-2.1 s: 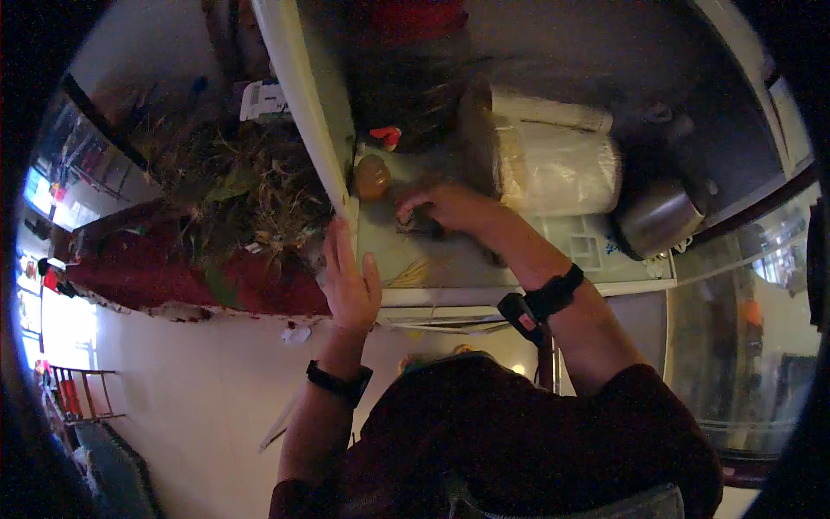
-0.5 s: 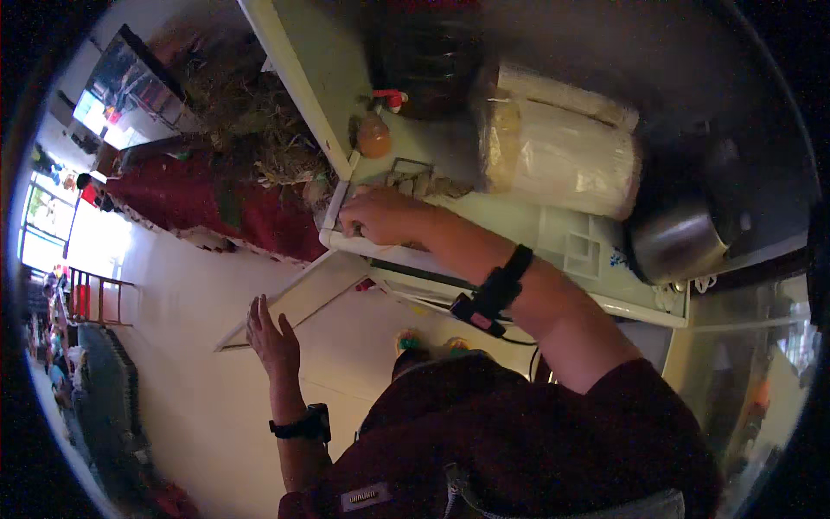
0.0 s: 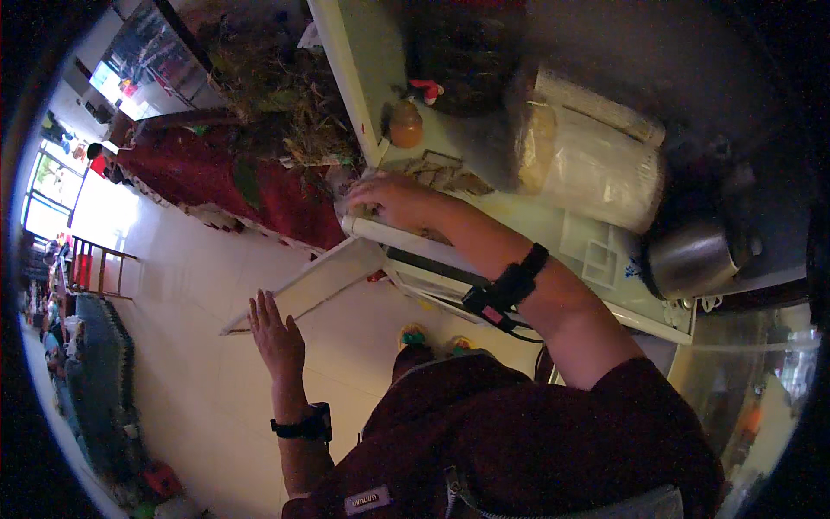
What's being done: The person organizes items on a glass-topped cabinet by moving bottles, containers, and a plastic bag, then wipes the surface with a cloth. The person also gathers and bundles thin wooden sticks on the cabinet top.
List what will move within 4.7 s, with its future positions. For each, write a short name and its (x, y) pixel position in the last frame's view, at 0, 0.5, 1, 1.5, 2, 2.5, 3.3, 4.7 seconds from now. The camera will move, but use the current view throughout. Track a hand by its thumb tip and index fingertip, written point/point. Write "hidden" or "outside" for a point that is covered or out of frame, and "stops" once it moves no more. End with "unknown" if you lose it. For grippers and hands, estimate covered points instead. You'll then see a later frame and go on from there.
patterned gray-brown cloth: (444, 174) (444, 174) (444, 174) (432, 174) (427, 153) (494, 163) (535, 221) (485, 176)
white-framed cabinet door: (311, 285) (311, 285) (332, 298) (388, 333) (407, 345) (325, 310) stops
left hand: (286, 319)/(266, 292) (294, 326)/(274, 300) (282, 339)/(274, 327) (379, 374)/(367, 371) (380, 372)/(368, 370) (427, 261)/(424, 237) (481, 227)/(487, 210) (436, 201)/(429, 176)
right hand: (376, 208)/(353, 210) (444, 242)/(437, 250) (447, 229)/(427, 233) (441, 192)/(430, 164) (443, 171)/(429, 145) (507, 177)/(483, 145) (535, 236)/(541, 212) (498, 205)/(480, 179)

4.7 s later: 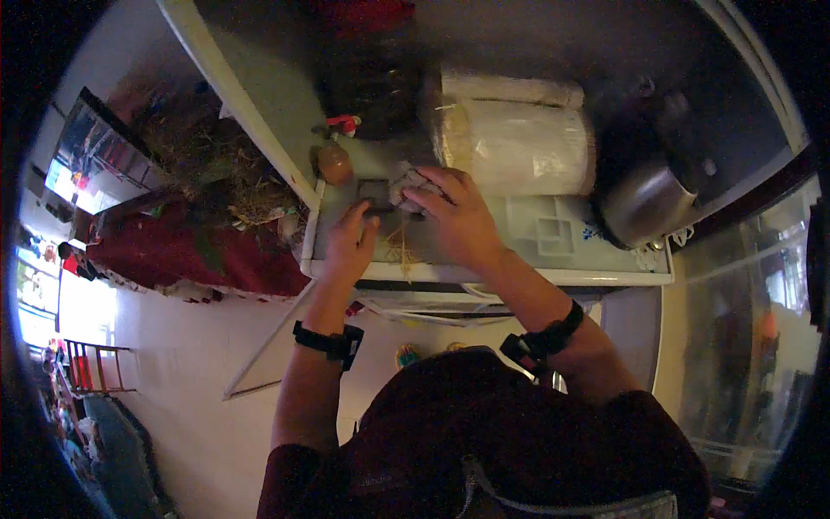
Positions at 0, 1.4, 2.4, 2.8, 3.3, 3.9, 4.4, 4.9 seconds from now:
patterned gray-brown cloth: (412, 189) (497, 217) stops
bunch of thin wooden sticks: (402, 243) (382, 230) (380, 198) (377, 194) (357, 192) (337, 201) (309, 235) (315, 239)
left hand: (382, 224)/(369, 203) (365, 257)/(364, 244) (402, 203)/(395, 182) (391, 198)/(396, 189) (364, 195)/(377, 192) (334, 189)/(341, 183) (315, 223)/(321, 219) (316, 226)/(321, 221)
right hand: (437, 212)/(412, 193) (413, 226)/(414, 218) (400, 218)/(395, 203) (404, 223)/(396, 207) (405, 218)/(407, 214) (395, 195)/(393, 184) (387, 227)/(372, 208) (385, 226)/(378, 211)

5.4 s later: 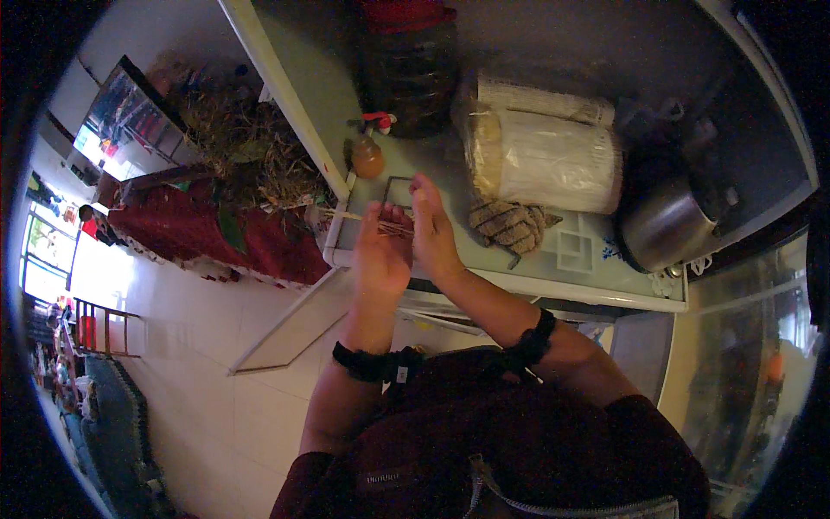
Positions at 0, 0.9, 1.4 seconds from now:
bunch of thin wooden sticks: (379, 224) (360, 225) (358, 229)
left hand: (370, 209)/(377, 204) (355, 217)/(360, 209) (350, 217)/(361, 207)
right hand: (417, 196)/(417, 180) (421, 231)/(423, 222) (422, 222)/(430, 213)

